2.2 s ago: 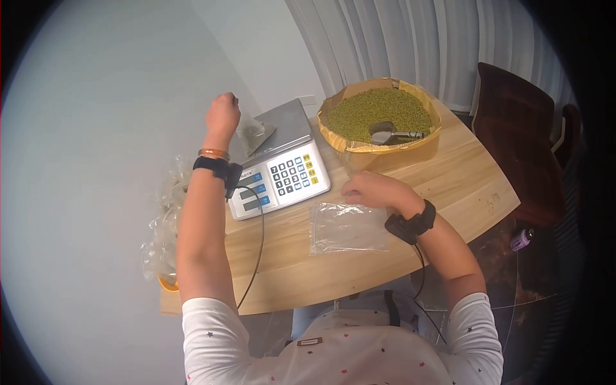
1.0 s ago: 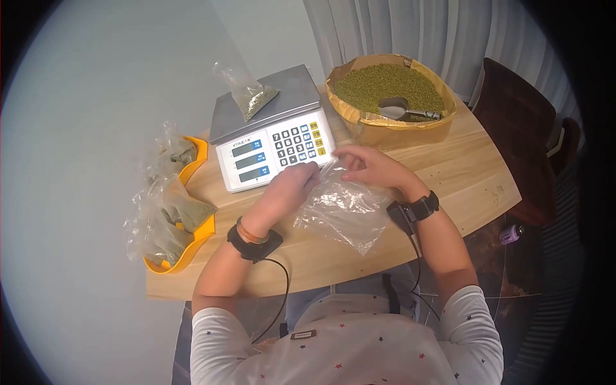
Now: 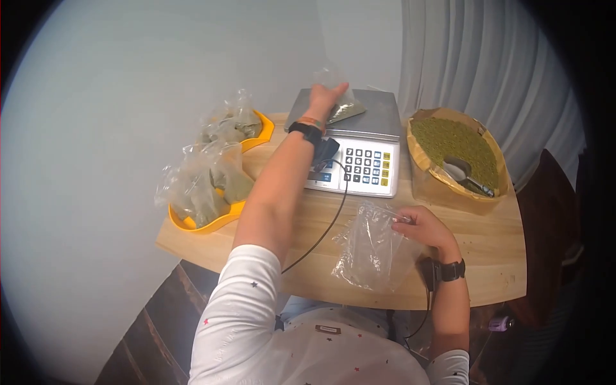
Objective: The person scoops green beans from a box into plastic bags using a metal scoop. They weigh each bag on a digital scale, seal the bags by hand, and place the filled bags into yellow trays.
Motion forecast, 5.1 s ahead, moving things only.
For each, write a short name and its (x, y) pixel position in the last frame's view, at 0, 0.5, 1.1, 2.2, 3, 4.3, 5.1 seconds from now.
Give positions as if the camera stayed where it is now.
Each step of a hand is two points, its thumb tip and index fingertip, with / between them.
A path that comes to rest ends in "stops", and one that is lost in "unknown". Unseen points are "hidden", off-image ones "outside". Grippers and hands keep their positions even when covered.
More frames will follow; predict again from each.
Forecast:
clear plastic bag of green beans: (344, 104) (300, 116) (214, 177) (225, 180) stops
clear plastic zip bag: (371, 246) (368, 246) (369, 248) (369, 248) (388, 194) (391, 198) (386, 202)
metal scoop: (460, 173) (460, 173) (460, 173) (460, 173) (458, 172) (462, 155) (426, 184)
left hand: (345, 85)/(326, 92) (303, 87)/(296, 102) (210, 152)/(207, 163) (350, 212)/(355, 187) (382, 171)/(380, 167) (378, 175)/(378, 172) (379, 184)/(378, 180)
right hand: (393, 227)/(397, 229) (391, 229)/(398, 231) (388, 231)/(396, 233) (389, 231)/(389, 230) (474, 176)/(478, 170) (477, 171)/(479, 173) (460, 181)/(455, 170)

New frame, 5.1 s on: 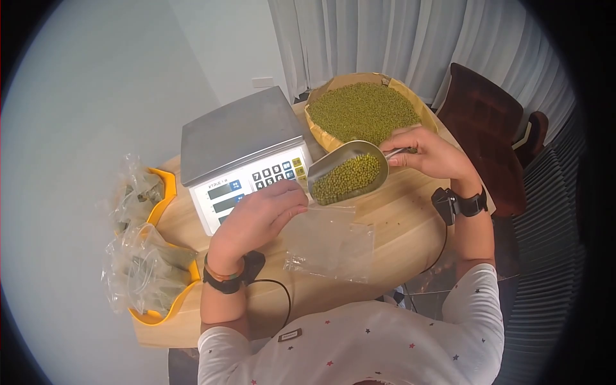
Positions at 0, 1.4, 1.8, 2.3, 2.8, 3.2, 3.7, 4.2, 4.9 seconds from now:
clear plastic zip bag: (319, 231) (312, 219) (312, 217) (309, 218) (302, 220) (298, 223) (300, 227) (304, 222) (306, 220)
metal scoop: (350, 172) (395, 132) (371, 140) (378, 121) (371, 124) (337, 165) (321, 182) (379, 101) (356, 122)
left hand: (302, 212)/(299, 206) (282, 219)/(278, 214) (285, 217)/(283, 211) (285, 214)/(282, 206) (281, 206)/(283, 201) (280, 209)/(283, 204) stops
right hand: (389, 164)/(379, 153) (425, 135)/(412, 127) (399, 141)/(390, 135) (407, 131)/(400, 126) (407, 132)/(399, 124) (380, 149)/(366, 140) (378, 167)/(355, 155) (415, 112)/(401, 99) (388, 134)/(377, 127)

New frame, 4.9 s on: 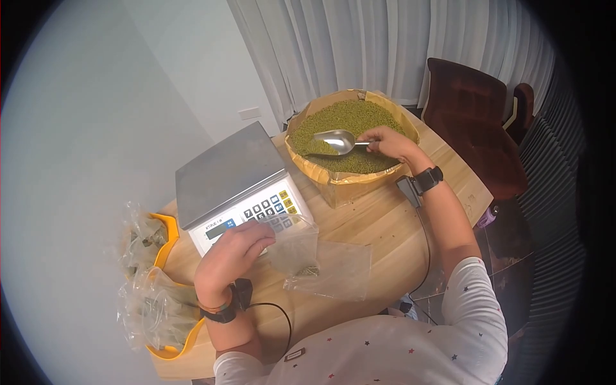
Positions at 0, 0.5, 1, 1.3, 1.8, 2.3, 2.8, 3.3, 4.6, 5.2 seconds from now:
metal scoop: (337, 143) (348, 133) (311, 192) (294, 212) (342, 122) (329, 150) (339, 130) (330, 144) (365, 130) (343, 155)
right hand: (369, 150)/(357, 145) (377, 141)/(372, 134) (352, 174)/(339, 166) (343, 192)/(321, 186) (381, 127)/(369, 117) (363, 151)/(344, 145) (367, 140)/(362, 134) (367, 144)/(360, 138) (396, 128)/(380, 120) (375, 155)/(363, 150)

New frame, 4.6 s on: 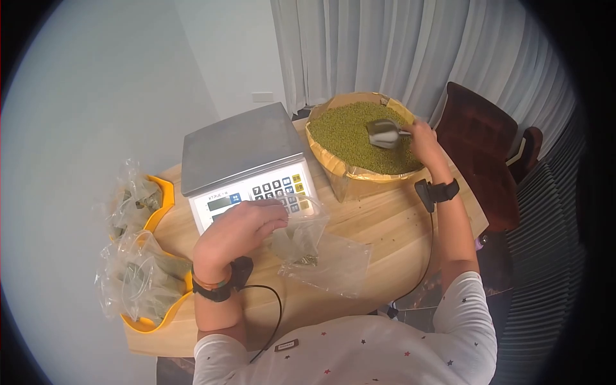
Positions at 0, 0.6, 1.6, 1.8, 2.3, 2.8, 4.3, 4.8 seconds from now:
metal scoop: (385, 134) (359, 153) (343, 161) (325, 180) (319, 187) (376, 130) (330, 174) (315, 188)
right hand: (415, 138)/(401, 127) (390, 159)/(379, 152) (378, 159)/(370, 150) (367, 169)/(356, 159) (365, 172)/(352, 163) (409, 138)/(396, 127) (372, 165)/(361, 156) (366, 179)/(347, 165)

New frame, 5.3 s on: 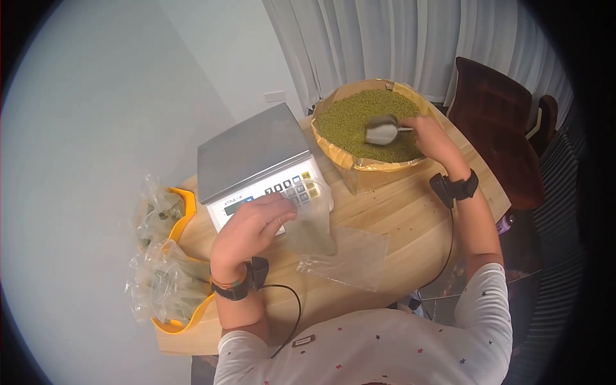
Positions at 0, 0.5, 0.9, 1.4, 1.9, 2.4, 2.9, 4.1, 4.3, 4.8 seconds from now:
clear plastic zip bag: (308, 225) (250, 156) (234, 143) (232, 142) (232, 142) (232, 142) (232, 142) (166, 240) (160, 271) (167, 274)
clear plastic zip bag: (348, 258) (348, 258) (348, 258) (348, 258) (348, 258) (347, 264) (341, 265) (344, 273) (344, 273) (339, 274)
left hand: (290, 218)/(291, 215) (213, 121)/(212, 122) (208, 115)/(207, 116) (214, 128)/(199, 113) (315, 240)/(298, 238) (315, 252)/(314, 245) (250, 159)/(228, 148) (150, 237)/(147, 223) (140, 261)/(137, 254) (148, 262)/(133, 261)
right hand: (418, 133)/(403, 123) (420, 144)/(405, 138) (418, 145)/(405, 139) (410, 140)/(407, 135) (358, 238)/(360, 228) (345, 237)/(339, 222) (350, 235)/(351, 231) (356, 243)/(356, 241) stops

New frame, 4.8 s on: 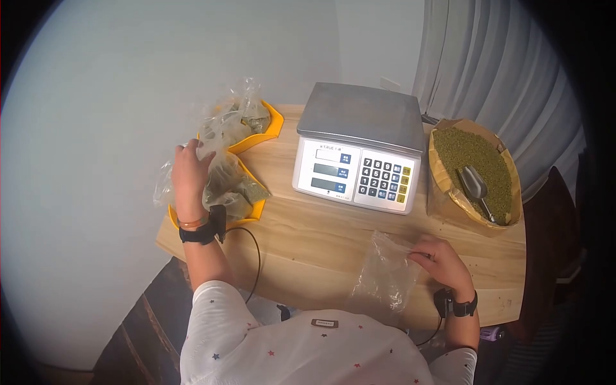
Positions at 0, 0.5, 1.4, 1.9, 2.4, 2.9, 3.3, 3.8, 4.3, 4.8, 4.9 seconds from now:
clear plastic zip bag: (386, 274) (387, 269) (407, 246) (429, 232) (426, 234) (425, 235) (425, 232) (420, 228) (418, 234) (420, 229) (420, 229)
metal scoop: (474, 185) (474, 185) (474, 185) (474, 186) (476, 179) (451, 179) (475, 172) (476, 177) (453, 199) (476, 184) (487, 182)
left hand: (210, 154)/(193, 145) (208, 155)/(187, 141) (412, 227)/(414, 222) (423, 214)/(421, 206) (414, 214)/(411, 209) (415, 216)/(412, 209) (416, 219)/(416, 210) stops
right hand: (413, 259)/(413, 256) (413, 255)/(413, 251) (436, 241)/(435, 228) (489, 202)/(493, 199) (490, 198)/(491, 192) (471, 198)/(467, 192) (493, 199)/(489, 196) (498, 198)/(494, 194) (491, 204)/(487, 192) (512, 196)/(510, 183) (517, 194)/(516, 183)

